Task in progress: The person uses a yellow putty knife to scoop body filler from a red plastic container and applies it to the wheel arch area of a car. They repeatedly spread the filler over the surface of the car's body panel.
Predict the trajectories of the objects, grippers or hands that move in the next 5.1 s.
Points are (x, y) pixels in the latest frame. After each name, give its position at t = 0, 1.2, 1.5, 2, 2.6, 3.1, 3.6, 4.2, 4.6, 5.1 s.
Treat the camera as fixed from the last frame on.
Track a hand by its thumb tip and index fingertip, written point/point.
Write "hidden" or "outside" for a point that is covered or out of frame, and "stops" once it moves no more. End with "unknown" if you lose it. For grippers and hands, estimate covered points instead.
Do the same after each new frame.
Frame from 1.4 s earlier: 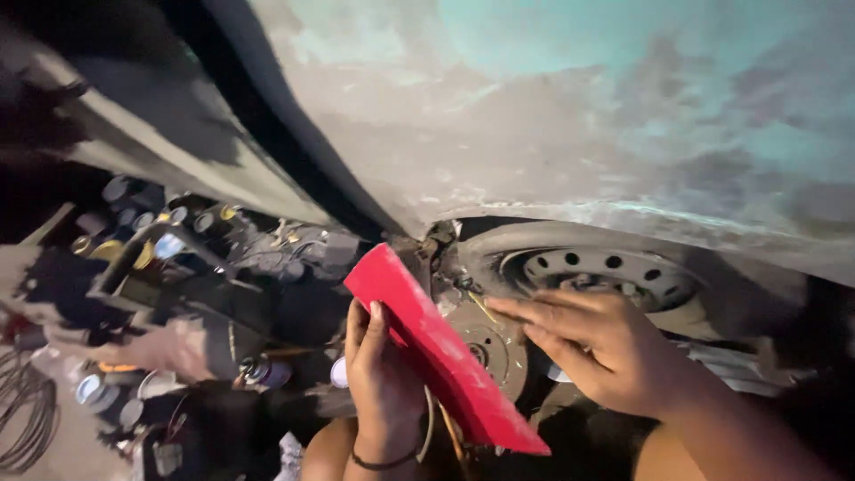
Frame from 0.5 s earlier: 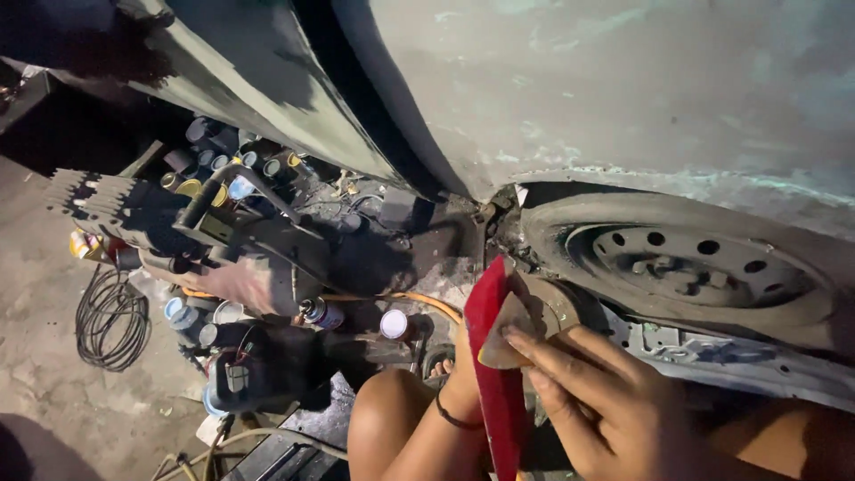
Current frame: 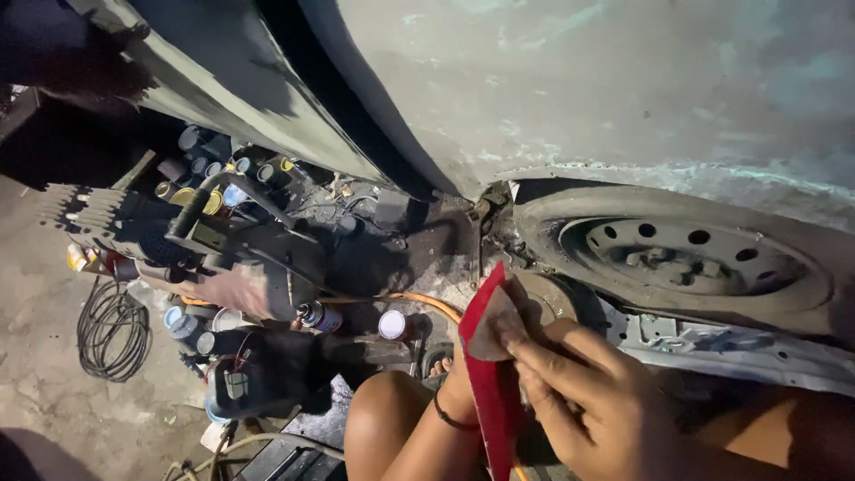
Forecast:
red plastic spreader board: (492, 374) (490, 370) (495, 367) (495, 368) (488, 368) (494, 365) (481, 354) (475, 344) stops
yellow putty knife: (509, 337) (520, 308) (521, 308) (522, 308) (521, 310) (527, 299) (723, 193) (697, 201) (792, 174) (778, 193)
left hand: (494, 295)/(507, 288) (497, 302)/(503, 292) (514, 314)/(517, 296) (514, 315)/(512, 291) (511, 310)/(510, 303) (491, 279)/(515, 294) (457, 258)/(482, 295) (465, 266)/(485, 297) (463, 270)/(483, 288) (462, 263)/(487, 298)
right hand: (528, 371)/(504, 334) (538, 340)/(515, 302) (538, 339)/(512, 304) (538, 341)/(515, 298) (538, 340)/(515, 306) (548, 329)/(527, 286) (710, 222)/(732, 162) (693, 211)/(687, 226) (778, 202)/(816, 169) (766, 206)/(797, 169)

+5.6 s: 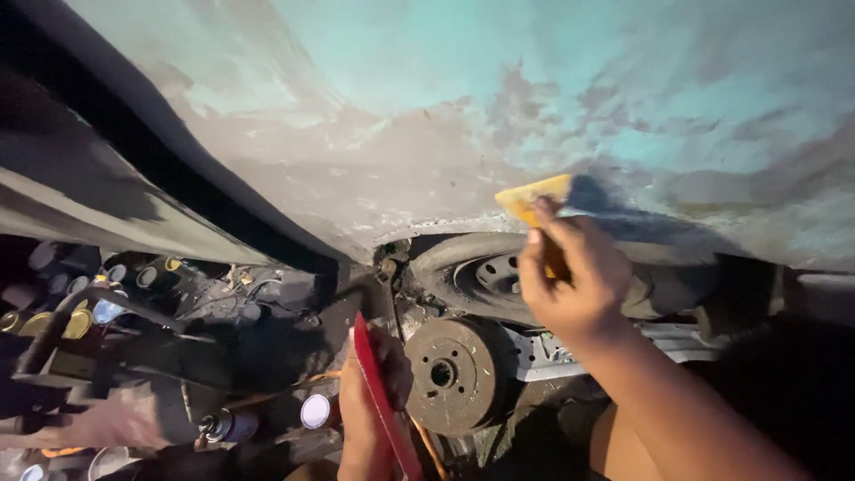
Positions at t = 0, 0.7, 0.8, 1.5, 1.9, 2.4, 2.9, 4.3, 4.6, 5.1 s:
red plastic spreader board: (386, 405) (384, 404) (384, 402) (432, 372) (438, 359) (435, 357) (427, 357) (456, 349) (454, 351) (446, 352)
yellow putty knife: (542, 216) (565, 191) (560, 200) (608, 215) (610, 205) (600, 202) (586, 196) (699, 228) (697, 221) (700, 212)
left hand: (356, 327)/(386, 358) (354, 331)/(385, 358) (356, 332)/(387, 358) (408, 301)/(435, 337) (420, 294)/(439, 331) (419, 294)/(438, 328) (410, 293)/(433, 327) (448, 287)/(460, 320) (445, 289)/(461, 320) (444, 300)/(452, 323)
right hand: (544, 227)/(542, 208) (550, 209)/(566, 184) (551, 212)/(561, 193) (619, 242)/(612, 206) (617, 230)/(611, 196) (609, 228)/(605, 194) (585, 224)/(584, 190) (687, 245)/(706, 216) (690, 235)/(710, 208) (688, 228)/(710, 199)

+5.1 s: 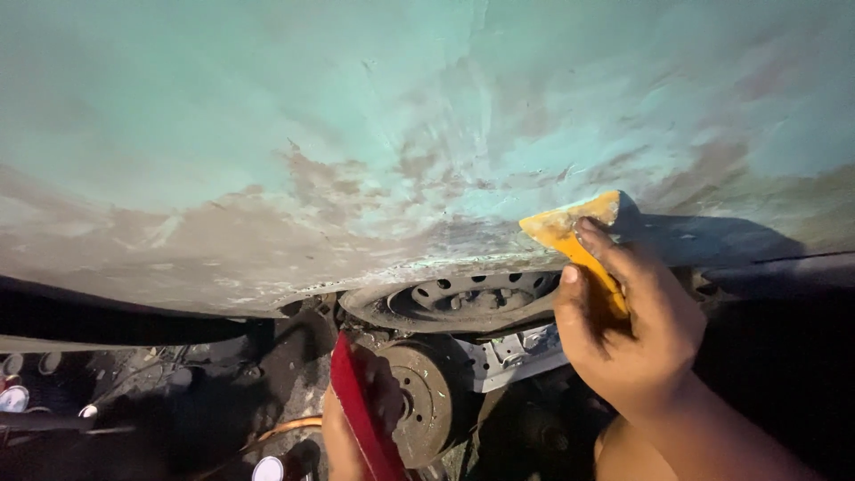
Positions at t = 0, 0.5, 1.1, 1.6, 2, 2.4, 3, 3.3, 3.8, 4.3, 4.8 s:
red plastic spreader board: (366, 421) (353, 429) (339, 439) (335, 443) (333, 442) (359, 424) (372, 421) (355, 429) (347, 436) (326, 455) (315, 460)
yellow putty knife: (584, 247) (577, 241) (576, 230) (572, 223) (668, 230) (547, 267) (538, 262) (534, 258) (524, 251) (516, 244) (405, 357)
left hand: (355, 362)/(371, 383) (340, 370)/(360, 389) (323, 384)/(348, 400) (318, 386)/(345, 406) (316, 376)/(342, 406) (338, 359)/(363, 383) (353, 359)/(373, 382) (344, 364)/(360, 390) (333, 370)/(354, 397) (311, 396)/(333, 417) (249, 399)/(297, 424)
right hand: (576, 265)/(590, 233) (572, 256)/(588, 226) (566, 246)/(585, 211) (563, 241)/(587, 201) (631, 271)/(688, 215) (544, 287)/(550, 254) (535, 279)/(539, 250) (532, 275)/(537, 247) (525, 269)/(526, 241) (514, 261)/(523, 230) (419, 384)/(401, 368)

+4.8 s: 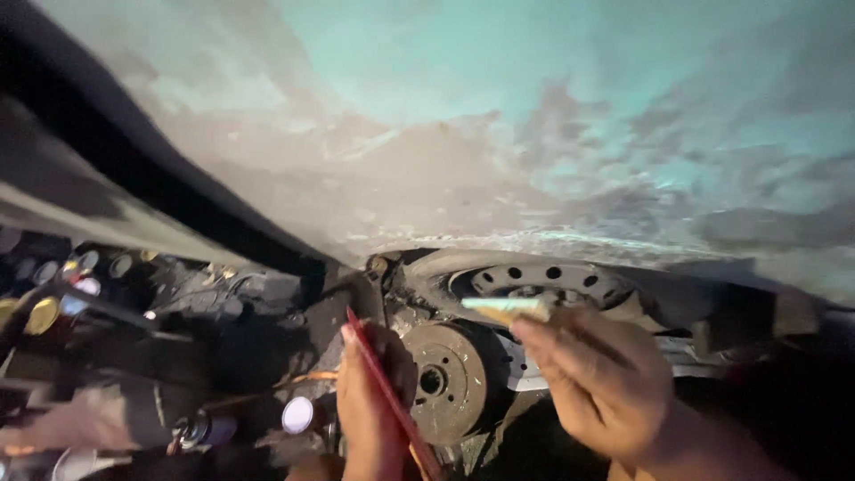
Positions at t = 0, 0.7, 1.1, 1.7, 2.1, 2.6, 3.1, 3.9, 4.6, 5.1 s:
red plastic spreader board: (394, 398) (439, 351) (433, 350) (431, 349) (428, 350) (413, 347) (405, 348) (390, 322) (435, 336) (451, 395)
yellow putty knife: (528, 317) (513, 318) (500, 324) (501, 324) (497, 328) (488, 337) (481, 343) (527, 316) (499, 310) (486, 345)
left hand: (344, 328)/(382, 362) (354, 328)/(351, 313) (351, 330)/(363, 310) (352, 332)/(366, 315) (354, 335)/(371, 322) (347, 345)/(366, 339) (340, 351)/(353, 336) (384, 336)/(345, 308) (428, 346)/(405, 318) (427, 341)/(426, 309)
right hand: (530, 347)/(531, 324) (532, 335)/(524, 352) (518, 338)/(516, 363) (516, 340)/(513, 359) (513, 346)/(509, 345) (507, 352)/(501, 339) (502, 360)/(490, 341) (540, 337)/(527, 293) (509, 333)/(512, 287) (520, 347)/(492, 335)

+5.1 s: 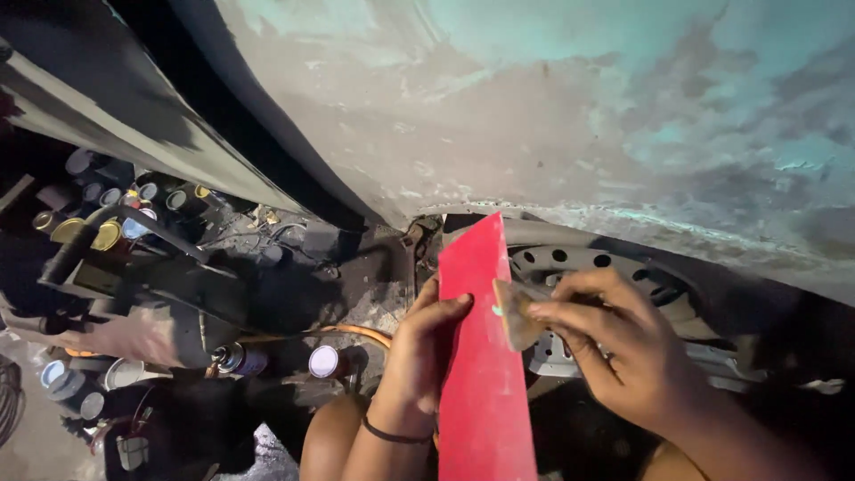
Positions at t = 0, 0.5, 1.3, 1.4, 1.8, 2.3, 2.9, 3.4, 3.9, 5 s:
red plastic spreader board: (484, 361) (454, 358) (481, 295) (496, 308) (489, 355) (481, 328) (485, 303) (487, 355) (449, 283) (479, 348)
yellow putty knife: (530, 315) (545, 303) (560, 290) (556, 290) (534, 314) (574, 278) (549, 289) (535, 305) (558, 286) (541, 289)
left hand: (466, 304)/(468, 273) (447, 308)/(448, 283) (475, 307)/(455, 288) (487, 309)/(466, 278) (472, 309)/(478, 275) (446, 298)/(426, 262) (476, 303)/(451, 273) (454, 296)/(450, 272) (430, 292)/(401, 261) (442, 294)/(442, 270)
right hand: (566, 323)/(538, 306) (576, 316)/(554, 300) (570, 309)/(561, 300) (568, 310)/(559, 302) (573, 325)/(540, 292) (605, 302)/(584, 275) (561, 311)/(556, 302) (576, 306)/(540, 284) (582, 312)/(570, 289) (591, 297)/(552, 268)

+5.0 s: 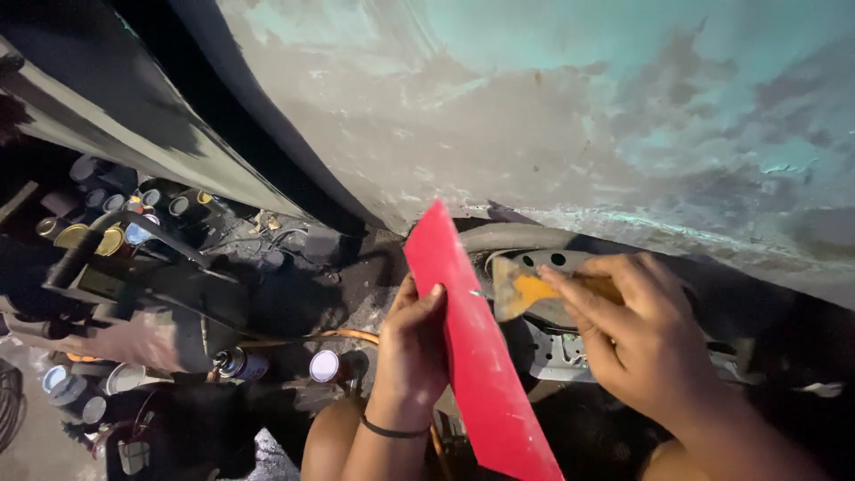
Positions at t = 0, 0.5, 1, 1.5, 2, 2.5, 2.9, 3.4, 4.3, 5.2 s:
red plastic spreader board: (477, 347) (436, 293) (482, 319) (467, 316) (429, 321) (481, 326) (486, 325) (480, 329) (467, 329) (486, 322)
yellow putty knife: (537, 289) (540, 286) (548, 279) (554, 263) (528, 292) (624, 275) (742, 250) (731, 238) (739, 246) outside
left hand: (440, 294)/(440, 271) (438, 308)/(406, 287) (449, 289)/(426, 264) (425, 285)/(405, 266) (445, 316)/(422, 319) (464, 298)/(444, 267) (469, 296)/(446, 259) (464, 304)/(435, 264) (451, 311)/(423, 270) (469, 298)/(447, 264)
right hand: (586, 296)/(547, 268) (565, 313)/(559, 299) (578, 299)/(559, 281) (590, 282)/(565, 256) (548, 309)/(545, 330) (643, 289)/(626, 298) (737, 272)/(720, 288) (726, 252)/(706, 254) (745, 269)/(720, 265) outside

